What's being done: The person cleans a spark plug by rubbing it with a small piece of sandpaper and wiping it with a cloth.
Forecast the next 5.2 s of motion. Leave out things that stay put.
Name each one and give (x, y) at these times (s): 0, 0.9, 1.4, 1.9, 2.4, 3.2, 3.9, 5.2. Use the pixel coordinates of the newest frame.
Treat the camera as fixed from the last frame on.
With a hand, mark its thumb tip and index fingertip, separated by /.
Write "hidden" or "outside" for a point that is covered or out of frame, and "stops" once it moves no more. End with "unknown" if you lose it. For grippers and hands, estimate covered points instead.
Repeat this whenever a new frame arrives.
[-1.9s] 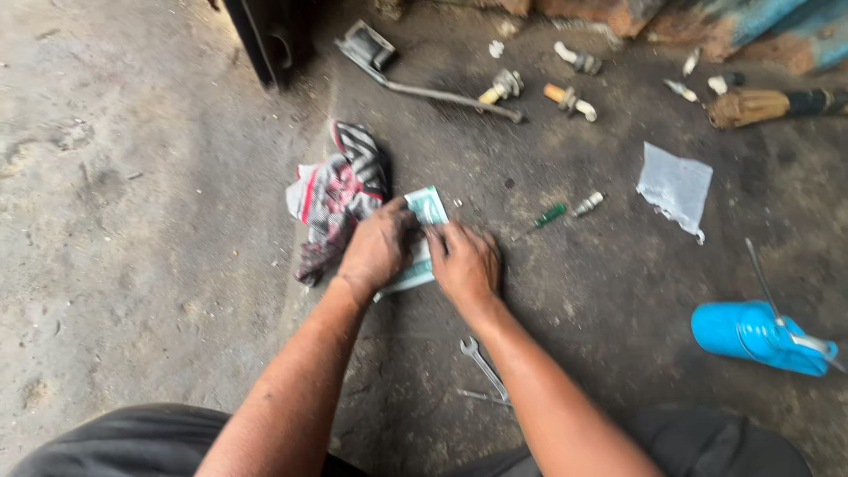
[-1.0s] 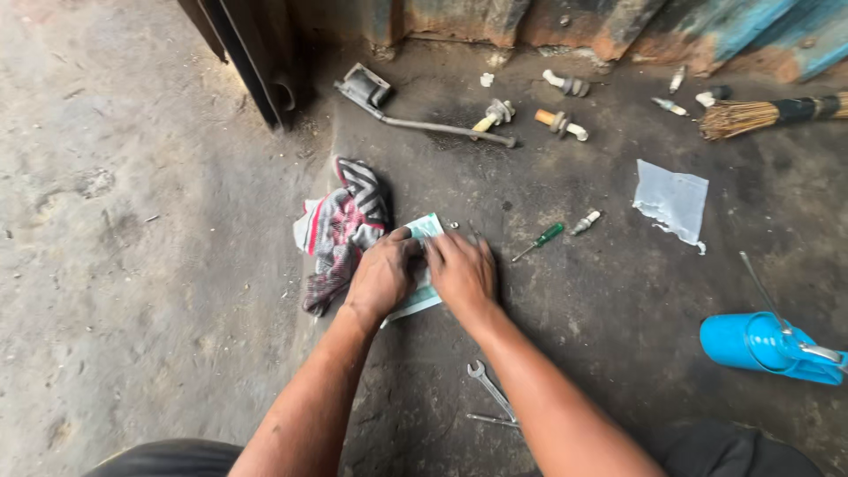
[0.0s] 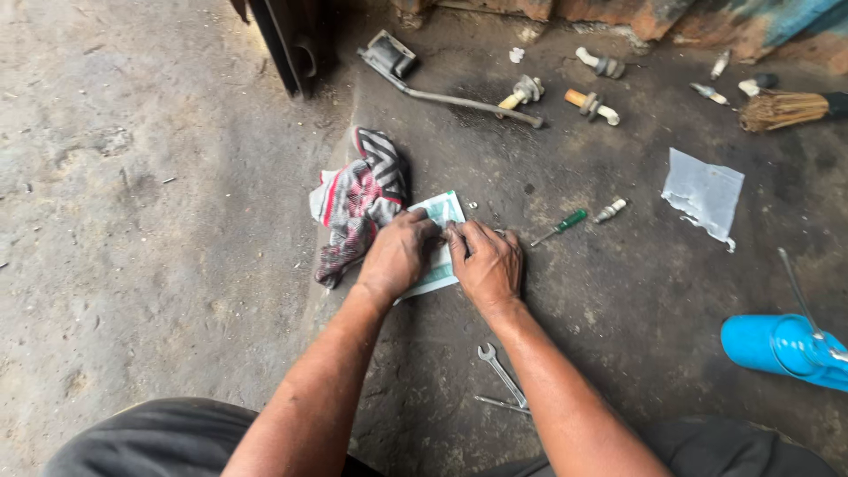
spark plug with white ceramic and metal body: (441, 235) (448, 236) (452, 236) (445, 235) (447, 235) (451, 237) (467, 199) (434, 206)
small dark piece of sandpaper: (450, 227) (463, 229) (470, 230) (451, 230) (456, 234) (465, 241) (485, 188) (447, 218)
left hand: (429, 246)/(437, 231) (433, 251)/(438, 236) (430, 245)/(437, 227) (432, 244)/(437, 230) (433, 253)/(437, 236) (433, 248)/(440, 230) (456, 190)/(458, 186) (417, 191)/(424, 187)
right hand: (451, 231)/(462, 234) (448, 229)/(452, 226) (469, 232)/(473, 228) (453, 234)/(459, 229) (448, 227)/(452, 226) (466, 248)/(475, 249) (484, 192)/(483, 187) (446, 233)/(452, 200)

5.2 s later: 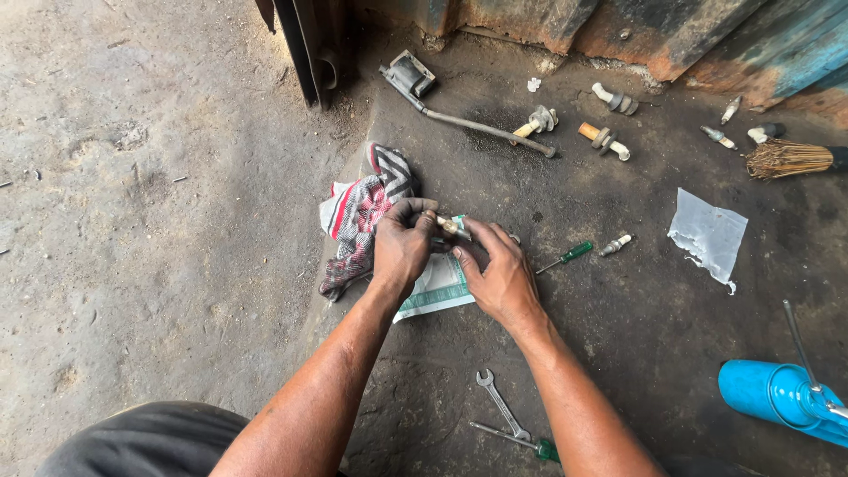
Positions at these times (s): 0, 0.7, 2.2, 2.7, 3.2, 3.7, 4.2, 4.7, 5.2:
spark plug with white ceramic and metal body: (447, 225) (446, 231) hidden hidden (446, 246) (442, 249) stops
small dark piece of sandpaper: (460, 238) (467, 244) (443, 245) (444, 237) (464, 256) (456, 247) (453, 241) (472, 260) (457, 249)
left hand: (431, 210)/(438, 206) (439, 225)/(439, 223) (437, 250)/(433, 246) (429, 252)/(433, 243) (439, 255)/(432, 246) (438, 256)/(432, 244) (434, 254)/(433, 245) (439, 256)/(429, 251) (437, 257)/(435, 251)
right hand: (458, 253)/(465, 221) (476, 253)/(482, 234) (443, 239)/(453, 239) (441, 232)/(450, 231) (464, 266)/(474, 250) (450, 251)/(461, 262) (446, 234)/(459, 244) (469, 257)/(480, 270) (453, 248)/(466, 261)

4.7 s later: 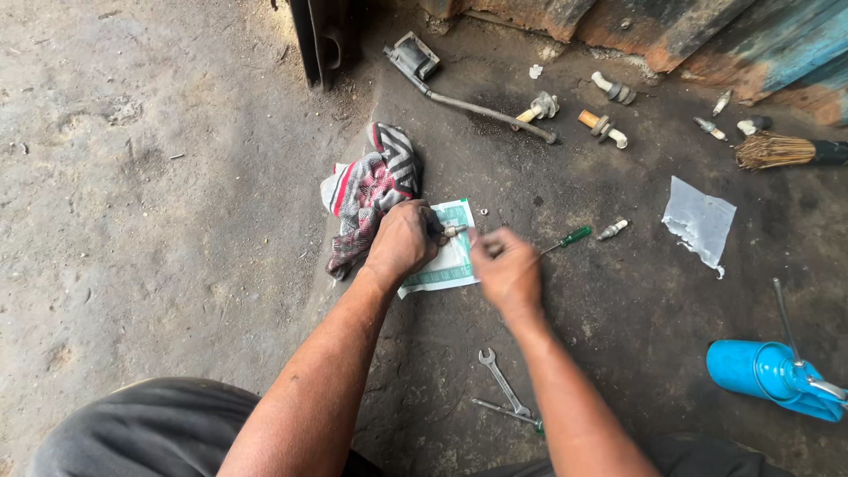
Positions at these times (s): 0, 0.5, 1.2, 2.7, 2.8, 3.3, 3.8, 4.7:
small dark piece of sandpaper: (474, 238) (461, 226) (471, 220) (475, 215) (466, 223) (460, 226) (459, 224) (467, 229)
right hand: (472, 235)/(482, 248) (457, 226)/(469, 239) (471, 224)/(474, 226) (470, 222)/(477, 229) (464, 226)/(469, 233) (456, 228)/(469, 236) (455, 224)/(469, 232) (463, 232)/(472, 240)

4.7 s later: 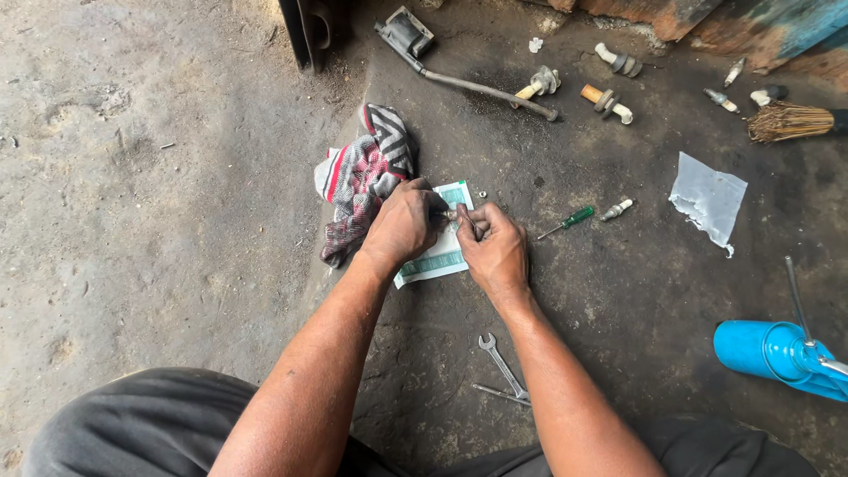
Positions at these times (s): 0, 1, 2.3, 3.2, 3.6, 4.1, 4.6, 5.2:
spark plug with white ceramic and metal body: (449, 215) hidden hidden (454, 214) (453, 220) (452, 222) (453, 227) (453, 233)
small dark piece of sandpaper: (462, 215) (456, 189) (454, 192) (475, 185) (466, 189) (466, 196) (454, 204) (470, 197)
right hand: (458, 218)/(468, 226) (452, 187)/(461, 197) (450, 191)/(462, 200) (466, 192)/(476, 203) (456, 177)/(472, 183) (455, 196)/(470, 205) (451, 205)/(466, 208) (462, 193)/(478, 201)

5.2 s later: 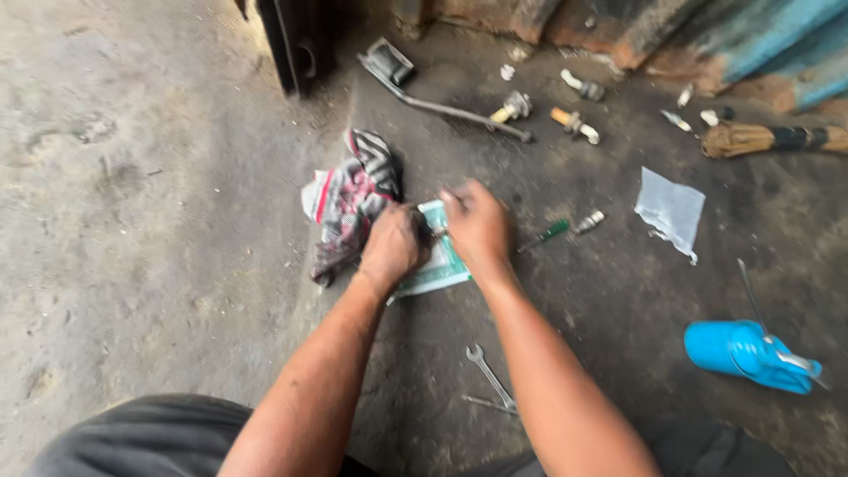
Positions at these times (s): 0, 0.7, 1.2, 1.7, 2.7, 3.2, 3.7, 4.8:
spark plug with white ceramic and metal body: (437, 233) (439, 214) (440, 219) (464, 194) (430, 154) (456, 170) (465, 167) (486, 183)
small dark piece of sandpaper: (452, 197) (460, 219) (459, 199) (503, 206) (492, 190) (477, 175) (477, 168) (527, 183)
left hand: (426, 230)/(422, 217) (430, 221)/(423, 209) (427, 224)/(423, 219) (459, 203)/(448, 198) (413, 150)/(437, 170) (440, 158)/(460, 175) (462, 160)/(467, 185) (473, 171)/(473, 192)
right hand: (444, 194)/(459, 201) (455, 212)/(470, 213) (461, 212)/(473, 213) (505, 205)/(496, 203) (482, 198)/(492, 173) (461, 182)/(453, 166) (472, 170)/(466, 150) (533, 164)/(517, 158)

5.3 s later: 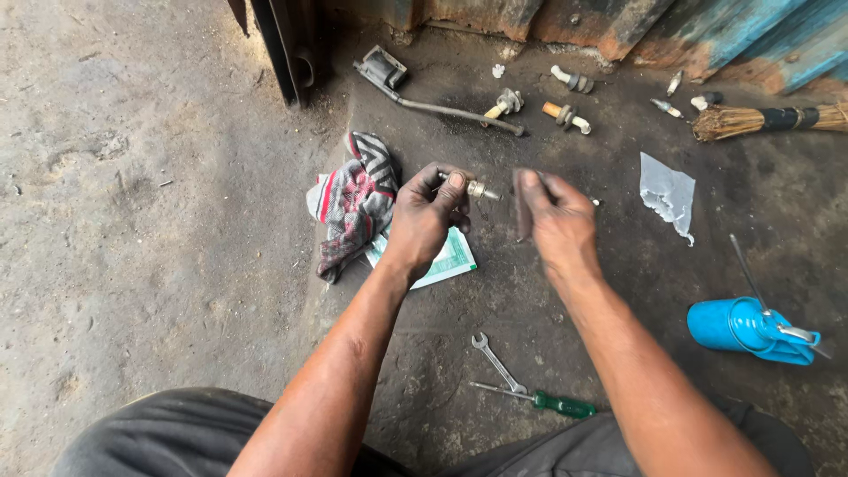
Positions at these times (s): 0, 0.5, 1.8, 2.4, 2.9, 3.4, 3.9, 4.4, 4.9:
spark plug with white ceramic and metal body: (474, 188) (475, 190) (475, 193) (484, 203) (479, 199) (480, 198) (478, 197) (464, 186) (468, 198)
small dark piece of sandpaper: (521, 199) (512, 190) (490, 203) (505, 219) (499, 216) (499, 218) (488, 213) hidden hidden
left hand: (465, 174)/(475, 179) (470, 178)/(472, 183) (480, 185)/(480, 185) (477, 188)/(480, 187) (475, 185)/(476, 185) stops
right hand: (527, 181)/(518, 180) (504, 196)/(493, 181) (491, 198)/(492, 193) (498, 187)/(494, 195) (497, 187)/(484, 193) (499, 188)/(493, 190) (485, 199)/(485, 199) (486, 203)/(487, 200) (484, 196)/(488, 197)

